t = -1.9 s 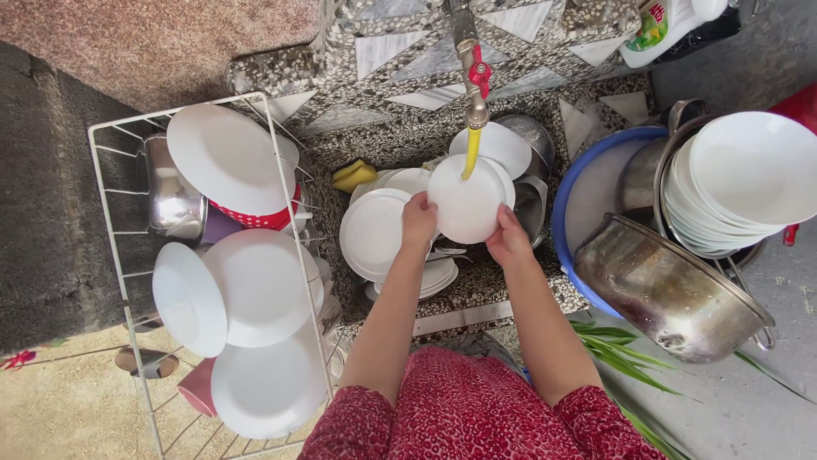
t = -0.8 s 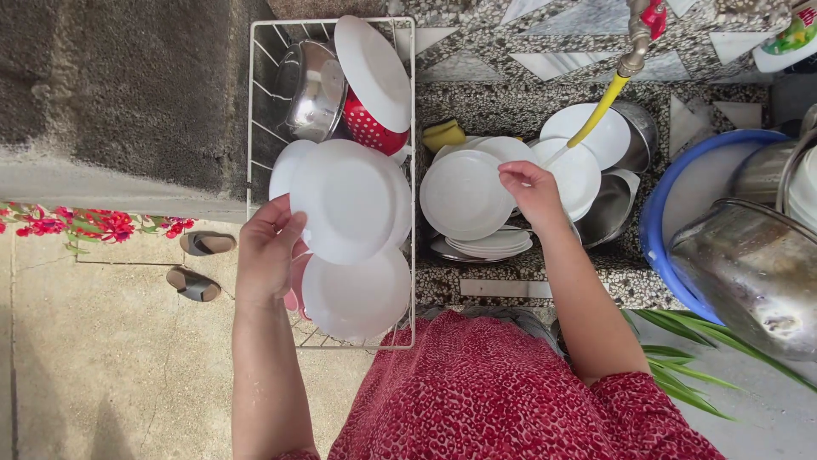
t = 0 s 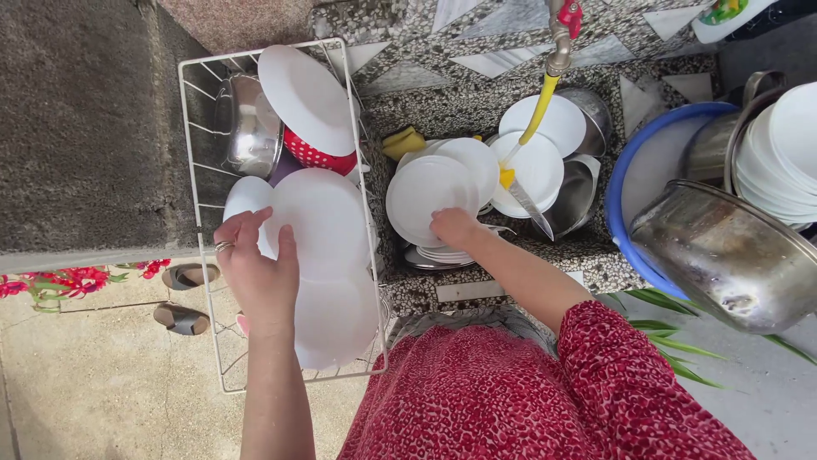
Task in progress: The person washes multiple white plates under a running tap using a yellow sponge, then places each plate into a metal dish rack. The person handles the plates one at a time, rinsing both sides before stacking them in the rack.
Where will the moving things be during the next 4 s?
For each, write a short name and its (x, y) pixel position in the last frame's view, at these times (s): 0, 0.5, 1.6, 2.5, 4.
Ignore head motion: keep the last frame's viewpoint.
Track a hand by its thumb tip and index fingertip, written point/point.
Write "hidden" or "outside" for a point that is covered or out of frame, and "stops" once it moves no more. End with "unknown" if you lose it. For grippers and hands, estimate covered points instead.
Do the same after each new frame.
small white plate: hidden hidden (508, 170) (477, 180) (475, 162)
left hand: (284, 229)/(267, 208) (422, 185)/(427, 173) (471, 146)/(486, 156) (430, 163)/(457, 167) (438, 161)/(433, 165)
right hand: (439, 236)/(440, 231) (426, 237)/(433, 241) (555, 158)/(548, 155) (502, 165)/(501, 157) (496, 172)/(493, 166)

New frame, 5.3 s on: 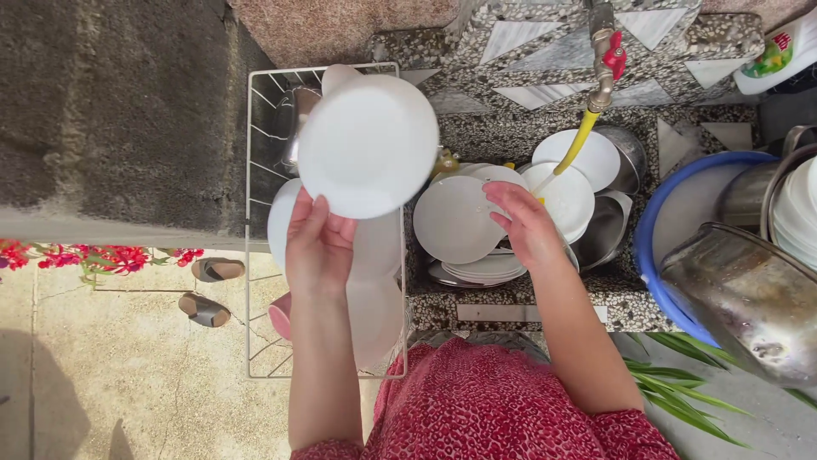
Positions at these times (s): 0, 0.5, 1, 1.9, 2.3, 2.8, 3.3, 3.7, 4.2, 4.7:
small white plate: (368, 146) (288, 123) (295, 122) stops
large white plate: (458, 220) (458, 220) (458, 217) (499, 193) (539, 193) (539, 199) (523, 191) (549, 221) (553, 220) (551, 197)
left hand: (321, 198)/(316, 180) (272, 167)/(277, 163) (267, 174)/(271, 173) (450, 191)/(443, 174) (480, 172)/(483, 189) (492, 175)/(505, 185) (473, 182)/(488, 186) (502, 202)/(498, 212) (522, 211)/(506, 218) (500, 176)/(526, 181)
right hand: (504, 191)/(493, 183) (523, 211)/(521, 202) (484, 255)/(474, 247) (532, 206)/(530, 199) (591, 199)/(583, 197) (541, 164)/(560, 153) (529, 196)/(545, 174) (601, 190)/(594, 190) (539, 244)/(523, 225) (507, 184)/(518, 158)

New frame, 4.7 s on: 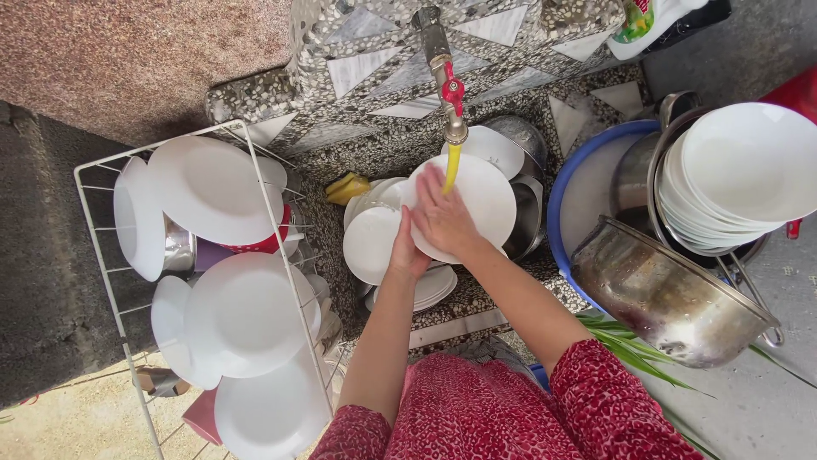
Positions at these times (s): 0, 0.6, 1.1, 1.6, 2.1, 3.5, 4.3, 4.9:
large white plate: (461, 208) (462, 210) (417, 214) (433, 209) (437, 215) (209, 417) (219, 411) (219, 411)
small white plate: (397, 199) (397, 199) (397, 199) (397, 199) (397, 199) (397, 199) (397, 199) (414, 206)
left hand: (403, 201)/(434, 196) (403, 208)/(434, 204) (352, 206)/(377, 211) (376, 211)/(381, 216) (402, 217)/(398, 196) (136, 401)/(139, 391) (181, 363)/(166, 348) (370, 270)/(372, 257)
right hand: (411, 209)/(417, 177) (413, 205)/(423, 168) (408, 250)/(400, 239) (473, 194)/(474, 185) (478, 211)/(473, 212) (253, 389)/(249, 375) (392, 251)/(393, 239) (413, 234)/(421, 223)

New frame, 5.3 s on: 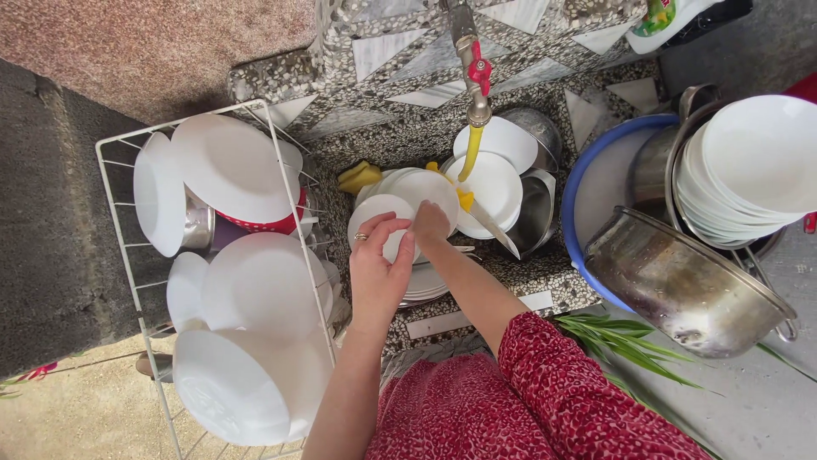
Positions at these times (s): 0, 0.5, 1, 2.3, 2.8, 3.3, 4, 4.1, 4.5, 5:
small white plate: (425, 199) (424, 197) (441, 196) (465, 210) (455, 215) (462, 185) (478, 199) (486, 209) (465, 198) (440, 191)
left hand: (409, 235)/(410, 224) (409, 225)/(409, 215) (412, 194)/(406, 187) (418, 188)/(443, 198) (410, 193)/(424, 205) (412, 181)/(433, 181) (453, 191)/(455, 212) (456, 185)/(466, 205) (437, 188)/(452, 189) (403, 183)/(421, 184)
right hand: (417, 220)/(424, 214) (417, 213)/(423, 211) (472, 180)/(477, 166) (453, 233)/(447, 225) (491, 185)/(488, 188) (426, 204)/(421, 179) (482, 217)/(480, 206) (466, 228)/(456, 218) (451, 197)/(472, 168) (442, 230)/(429, 217)

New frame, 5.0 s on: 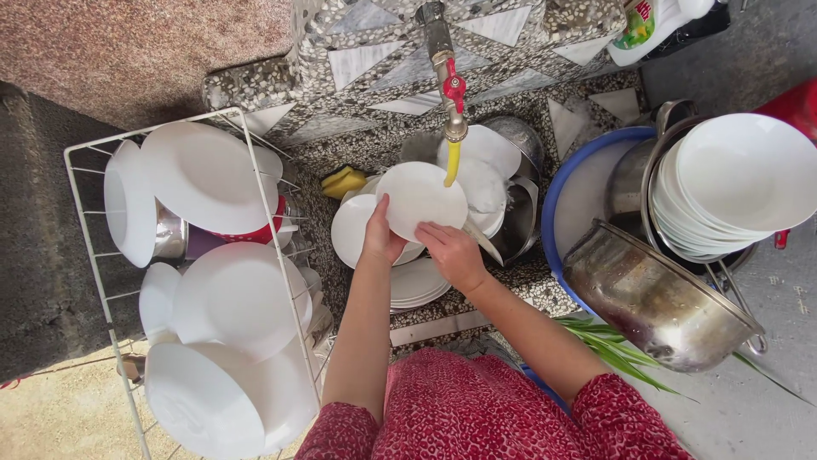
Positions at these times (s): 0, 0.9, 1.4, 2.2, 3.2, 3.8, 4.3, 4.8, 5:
small white plate: (423, 202) (431, 207) (295, 231) (146, 324) (130, 338) stops
left hand: (386, 192)/(404, 193) (410, 212)/(410, 204) (223, 309)/(221, 279) (133, 346)/(124, 323) (214, 350)/(219, 328) (374, 270)/(368, 270) (358, 265)/(345, 276) (358, 259)/(337, 268) (359, 259)/(338, 264)
right hand: (424, 241)/(410, 228) (458, 216)/(453, 219) (376, 230)/(370, 214) (164, 326)/(177, 316) (391, 265)/(389, 267) (388, 263)/(389, 269) (388, 262)/(386, 267) (398, 228)/(404, 220) (399, 225)/(408, 217)

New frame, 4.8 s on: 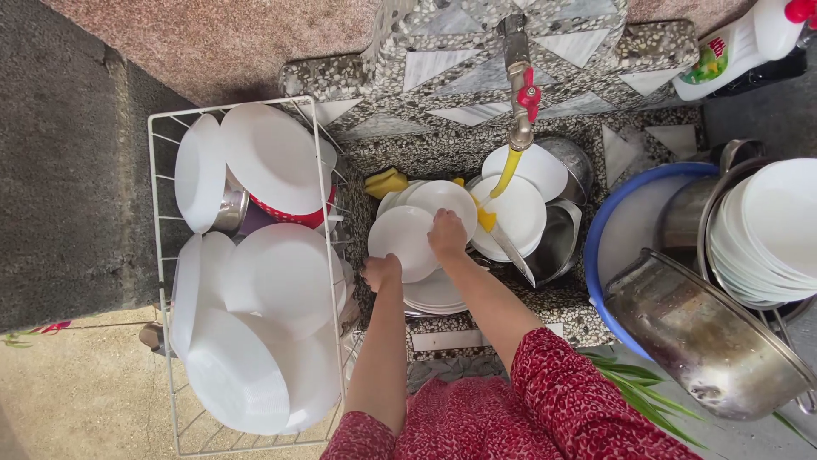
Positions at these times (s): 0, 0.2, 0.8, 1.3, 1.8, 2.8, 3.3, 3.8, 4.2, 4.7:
small white plate: (403, 243) (404, 243) (415, 245) (426, 235) (457, 212) (444, 218) (475, 203) (466, 209) (435, 222) (460, 204)
left hand: (389, 257)/(367, 263) (390, 257)/(368, 259) (391, 255)/(379, 263) (397, 241)/(391, 241) (423, 198)/(427, 203) (401, 188)/(397, 196) (436, 185)/(457, 188) (419, 197)/(445, 198) (396, 213)/(419, 216) (428, 198)/(440, 195)
right hand: (433, 232)/(440, 224) (434, 230)/(444, 222) (437, 228)/(450, 224) (450, 220)/(453, 218) (484, 209)/(488, 204) (477, 217)/(473, 213) (508, 178)/(515, 182) (436, 229)/(438, 199) (455, 206)/(451, 198) (453, 240)/(473, 213)

